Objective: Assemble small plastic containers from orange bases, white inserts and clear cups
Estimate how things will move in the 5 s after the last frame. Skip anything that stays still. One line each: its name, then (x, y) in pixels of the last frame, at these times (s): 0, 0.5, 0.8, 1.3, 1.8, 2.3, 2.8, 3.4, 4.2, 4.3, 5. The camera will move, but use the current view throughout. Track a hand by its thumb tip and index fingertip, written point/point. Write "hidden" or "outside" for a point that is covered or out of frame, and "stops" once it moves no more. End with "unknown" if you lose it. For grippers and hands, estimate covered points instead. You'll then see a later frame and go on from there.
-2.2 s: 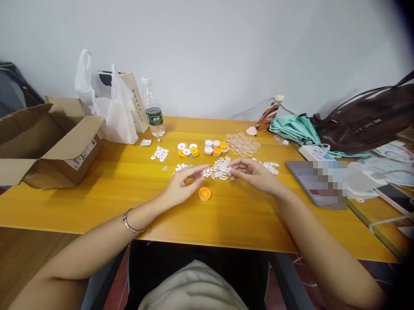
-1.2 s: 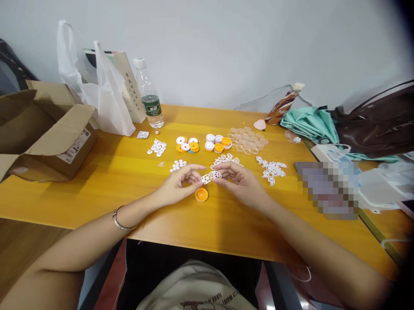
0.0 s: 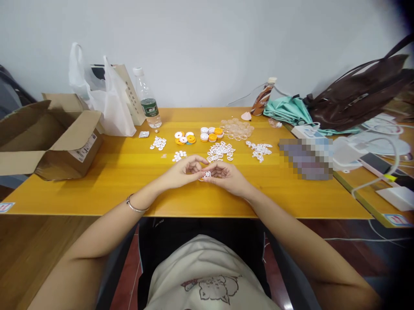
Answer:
white leaf-shaped insert: (207, 176) (207, 172) (208, 171) (203, 161) (207, 153) (215, 148) (209, 152) (206, 154) (202, 163) stops
white leaf-shaped insert: (208, 176) (208, 172) (209, 171) (204, 161) (208, 152) (215, 148) (210, 152) (207, 154) (203, 163) stops
left hand: (204, 173)/(207, 164) (205, 173)/(207, 164) (203, 172)/(205, 166) (200, 163)/(202, 172) (208, 164)/(205, 166) (209, 159)/(209, 160) (204, 157)/(203, 155) (198, 155)/(201, 151) (198, 163)/(207, 160) stops
right hand: (204, 179)/(205, 172) (205, 175)/(205, 170) (208, 173)/(210, 167) (208, 162)/(206, 162) (209, 152)/(207, 144) (219, 145)/(218, 146) (213, 153)/(209, 148) (211, 156)/(208, 151) (207, 164)/(201, 161) stops

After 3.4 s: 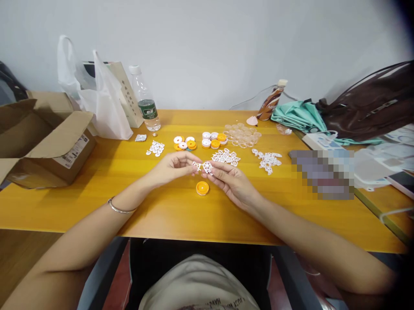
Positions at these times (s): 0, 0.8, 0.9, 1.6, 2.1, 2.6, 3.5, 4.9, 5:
white leaf-shaped insert: (207, 167) (202, 178) (202, 178) (201, 177) (204, 175) (204, 174) (201, 176) (203, 183) (203, 183)
white leaf-shaped insert: (208, 167) (203, 178) (203, 178) (202, 177) (204, 175) (204, 174) (202, 176) hidden hidden
white leaf-shaped insert: (197, 167) (199, 176) (200, 176) (200, 177) (204, 175) (203, 173) (201, 175) hidden hidden
left hand: (198, 168)/(201, 163) (198, 178)/(208, 175) (198, 177)/(208, 175) (200, 178)/(209, 175) (203, 175)/(202, 173) (203, 179)/(210, 164) (203, 176)/(204, 169) (202, 184)/(205, 184) (202, 185)/(205, 184)
right hand: (212, 170)/(209, 163) (207, 180)/(201, 175) (207, 181)/(201, 175) (207, 181)/(204, 175) (208, 175)/(209, 175) (208, 177)/(210, 176) (205, 179)/(207, 178) (203, 194)/(206, 188) (203, 194)/(206, 188)

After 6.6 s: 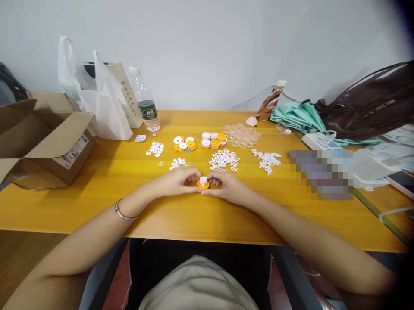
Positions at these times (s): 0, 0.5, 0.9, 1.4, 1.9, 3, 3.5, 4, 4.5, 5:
orange round base: (203, 185) (203, 178) (202, 192) (204, 192) (208, 174) (203, 181) stops
white leaf-shaped insert: (203, 181) (202, 173) (200, 189) (200, 190) (205, 167) (202, 172) (202, 174) (202, 170) stops
clear plastic cup: hidden hidden hidden hidden (202, 144) (201, 171) (201, 173) (202, 170) stops
left hand: (200, 191)/(202, 183) (200, 186)/(202, 174) (214, 133)/(217, 129) (227, 129)/(230, 125) (203, 137)/(203, 134) (201, 172)/(203, 165) (202, 177)/(199, 167) (199, 173)/(209, 160) (199, 171)/(200, 158) (196, 166)/(200, 157)
right hand: (203, 193)/(206, 186) (204, 183)/(205, 174) (207, 199)/(202, 186) (210, 201)/(201, 186) (211, 175)/(205, 169) (205, 182)/(199, 179) (205, 183)/(199, 178) (207, 178)/(200, 176) stops

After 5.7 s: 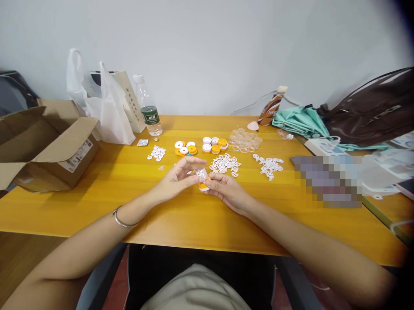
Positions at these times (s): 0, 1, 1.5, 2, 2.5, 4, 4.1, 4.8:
orange round base: (204, 187) (204, 187) (204, 186) (203, 188) (204, 186) (203, 186) (204, 184) (240, 148)
clear plastic cup: (202, 175) (202, 175) (203, 174) (202, 175) (201, 175) (199, 175) (200, 174) (245, 141)
left hand: (199, 177)/(202, 165) (200, 176)/(201, 162) (199, 177)/(205, 162) (203, 179)/(202, 164) (203, 182)/(207, 168) (202, 189)/(211, 182) (202, 187)/(212, 179) (205, 196)/(216, 183)
right hand: (206, 183)/(202, 181) (205, 182)/(202, 181) (205, 182)/(203, 179) (205, 183)/(200, 182) (207, 181)/(200, 180) (210, 185)/(201, 189) (209, 185)/(201, 188) (247, 140)/(244, 142)

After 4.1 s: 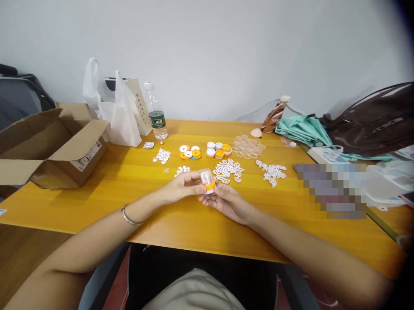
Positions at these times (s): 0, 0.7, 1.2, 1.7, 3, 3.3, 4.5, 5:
orange round base: (210, 187) (244, 154) (272, 153) (291, 152) stops
clear plastic cup: (206, 177) (249, 147) (294, 145) (293, 146) (297, 146) stops
small white button piece: hidden hidden hidden hidden (156, 157) (185, 170) (206, 196) hidden
white round disc: (188, 154) (188, 154) (188, 154) (188, 154) (188, 154) (188, 154) (188, 153) (209, 195)
left hand: (207, 190)/(216, 183) (209, 199)/(220, 187) (206, 228)/(220, 208) (204, 231)/(221, 208) (152, 158)/(154, 157) (184, 173)/(183, 173) (186, 154)/(186, 156) (206, 201)/(208, 201)
right hand: (214, 188)/(205, 191) (251, 146)/(248, 148) (290, 147)/(300, 147) (290, 138)/(309, 132) (221, 208)/(209, 198) (221, 208)/(210, 198) (222, 207)/(211, 197) (224, 199)/(218, 195)

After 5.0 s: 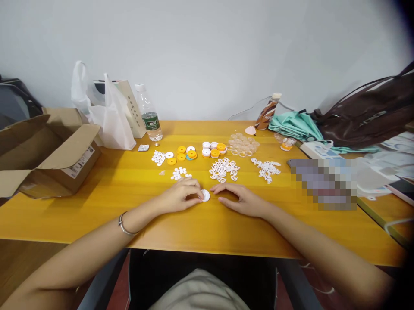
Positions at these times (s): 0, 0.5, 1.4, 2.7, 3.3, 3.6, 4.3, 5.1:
tiny clear plastic pin: hidden hidden (163, 172) (204, 193) (204, 193) hidden hidden hidden
left hand: (202, 202)/(205, 201) (155, 164)/(155, 166) (162, 173)/(161, 174) (202, 194)/(202, 195) (203, 193)/(202, 194) (195, 201)/(203, 196) (189, 209)/(204, 196) (191, 208)/(204, 192)
right hand: (220, 199)/(214, 195) (212, 193)/(210, 194) (215, 194)/(213, 196) (205, 203)/(202, 197) (204, 203)/(201, 196) (206, 203)/(201, 195) (208, 202)/(206, 196) (211, 198)/(207, 195)

